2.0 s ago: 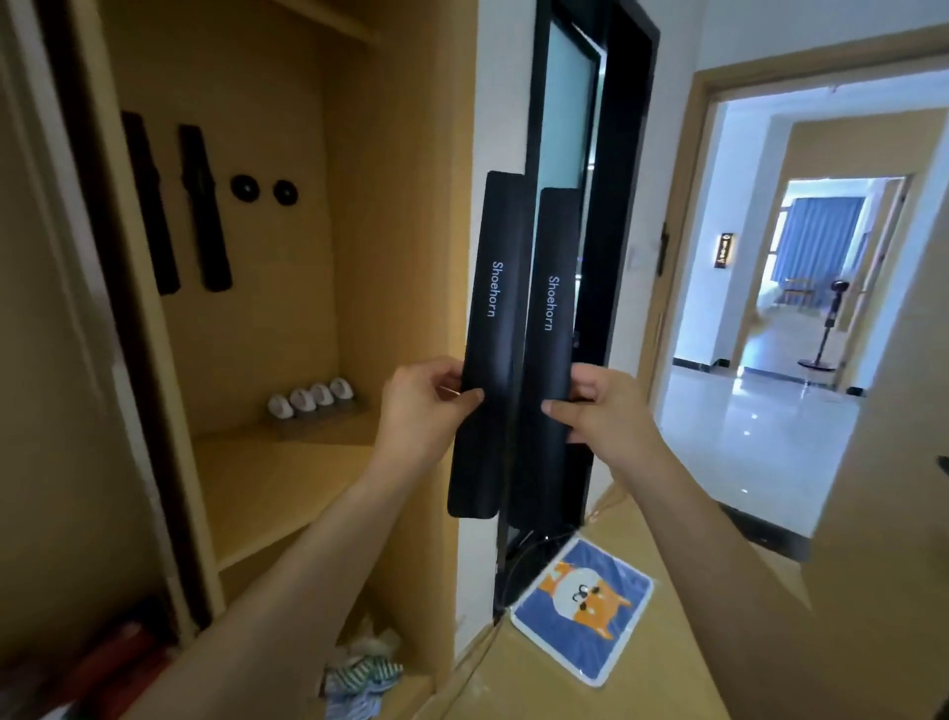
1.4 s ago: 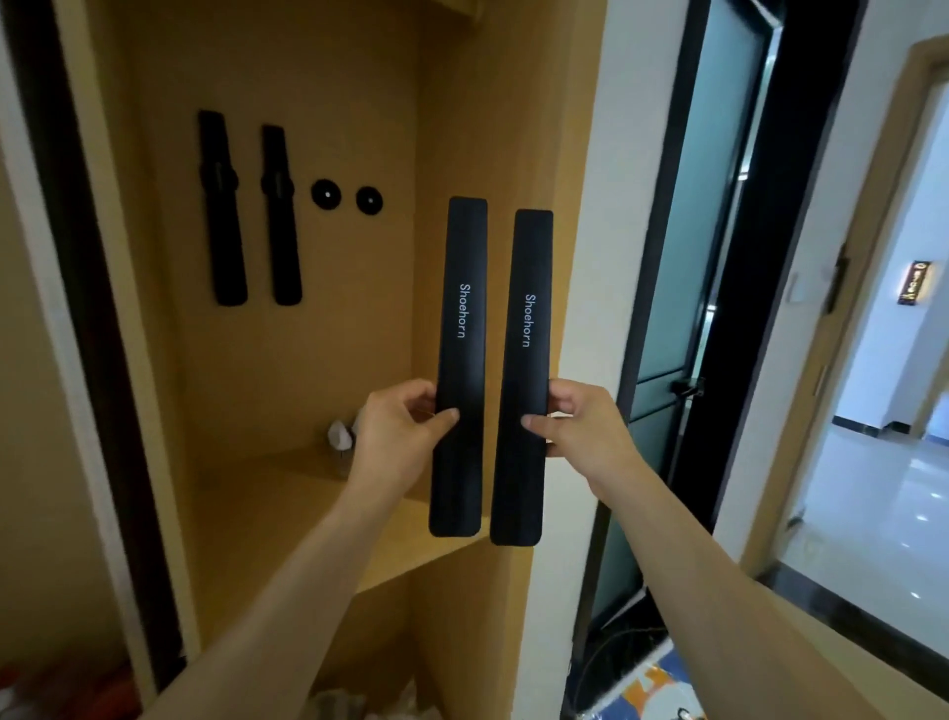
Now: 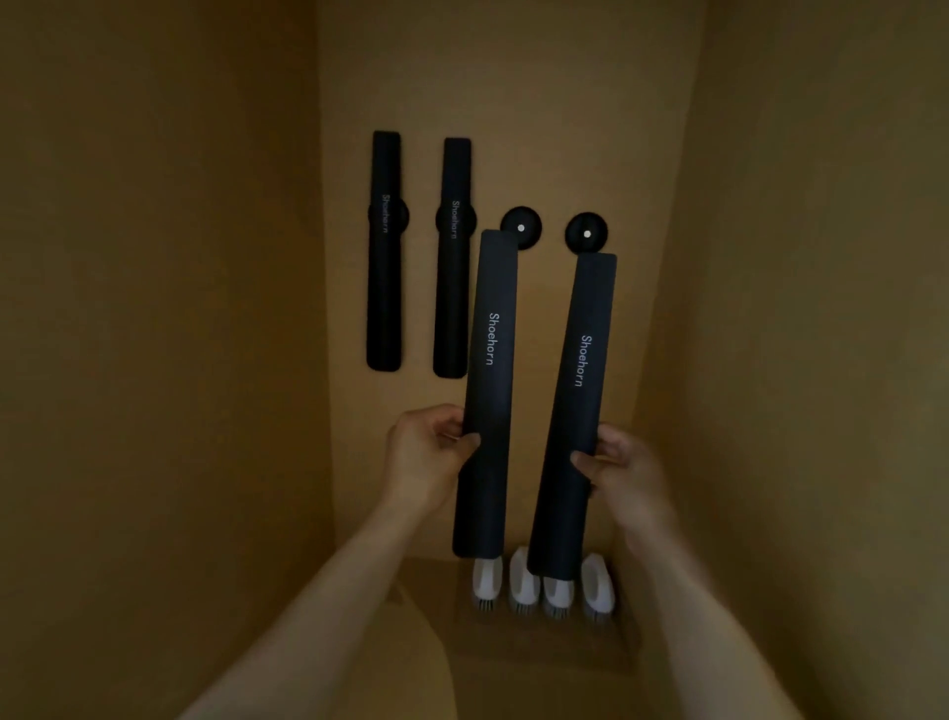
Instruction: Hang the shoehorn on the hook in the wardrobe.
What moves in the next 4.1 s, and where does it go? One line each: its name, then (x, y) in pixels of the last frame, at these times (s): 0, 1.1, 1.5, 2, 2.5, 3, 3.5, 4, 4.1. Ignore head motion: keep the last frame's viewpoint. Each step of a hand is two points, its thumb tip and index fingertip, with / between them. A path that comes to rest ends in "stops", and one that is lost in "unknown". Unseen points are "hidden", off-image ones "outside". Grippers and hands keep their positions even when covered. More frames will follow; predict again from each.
black shoehorn: (488, 395) (526, 287) (515, 268) stops
black shoehorn: (575, 417) (594, 347) (598, 344) (590, 351) (570, 340) (579, 319) (586, 284) (580, 273) (579, 273)
left hand: (476, 438)/(484, 430) (513, 307)/(508, 315) (500, 291)/(497, 303) (498, 303)/(497, 306) (556, 368)/(550, 371) (564, 344)/(559, 350) (568, 302)/(562, 315) (566, 292)/(556, 306) (563, 294)/(553, 306)
right hand: (571, 454)/(568, 427) (592, 385)/(592, 361) (595, 383)/(592, 358) (589, 386)/(588, 365) (573, 378)/(567, 356) (590, 384)/(593, 363) (620, 392)/(616, 375) (612, 370)/(607, 356) (609, 367)/(604, 354)

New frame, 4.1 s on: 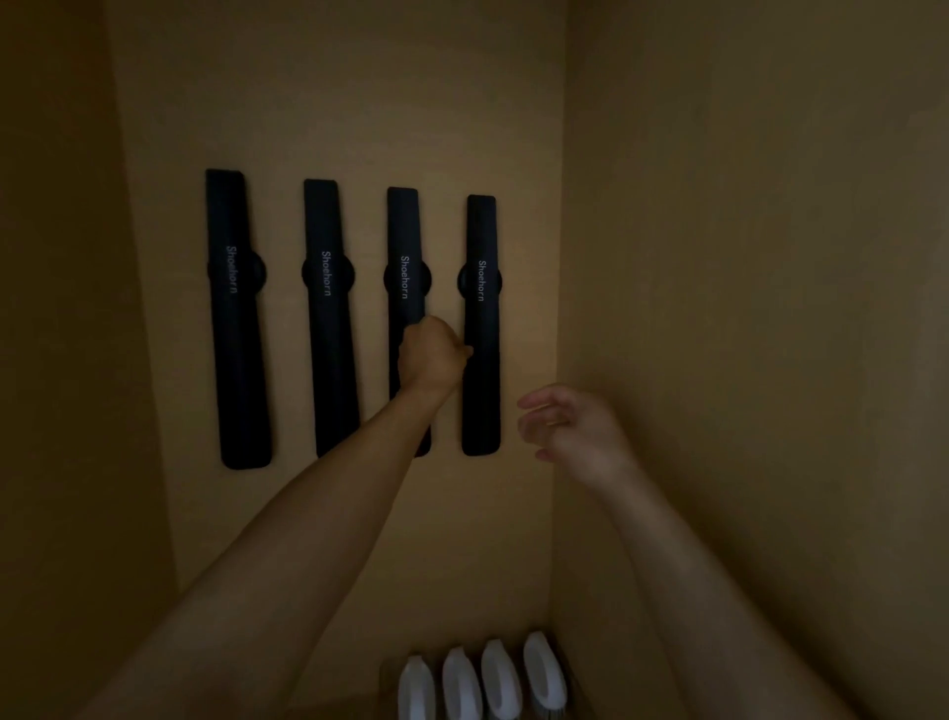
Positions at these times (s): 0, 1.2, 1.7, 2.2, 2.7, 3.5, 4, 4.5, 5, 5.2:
left hand: (466, 349)/(457, 363) (358, 334)/(306, 311) (353, 333)/(313, 319) (357, 336)/(314, 325) (269, 319)/(199, 286) (261, 338)/(214, 299) (279, 412)/(231, 372) (373, 506)/(354, 478) (500, 678)/(481, 633) (509, 705)/(498, 640)
right hand: (532, 430)/(523, 414) (458, 399)/(449, 386) (454, 397)/(446, 383) (451, 394)/(443, 380) (437, 404)/(429, 390) (445, 409)/(438, 395) (464, 493)/(459, 478) (476, 547)/(476, 531) (525, 570)/(524, 551) (535, 569)/(533, 548)

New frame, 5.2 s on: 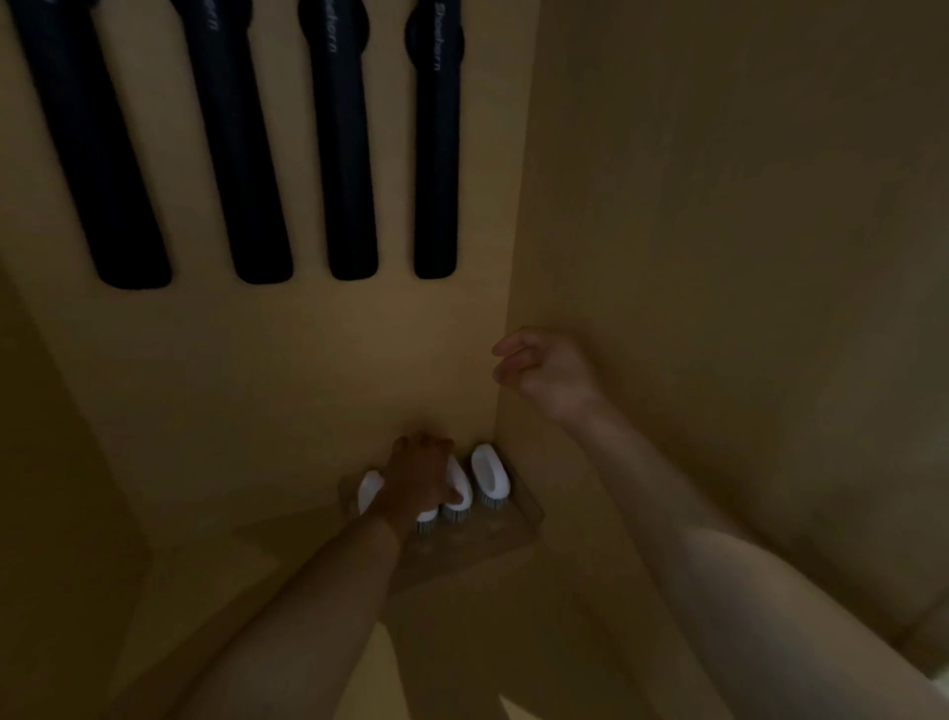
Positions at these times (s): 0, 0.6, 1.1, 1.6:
left hand: (464, 496)/(451, 449) (470, 497)/(455, 449) (470, 494)/(454, 450) (461, 470)/(444, 431)
right hand: (500, 378)/(497, 360) (489, 376)/(487, 359) (491, 381)/(487, 364) (478, 384)/(477, 368)

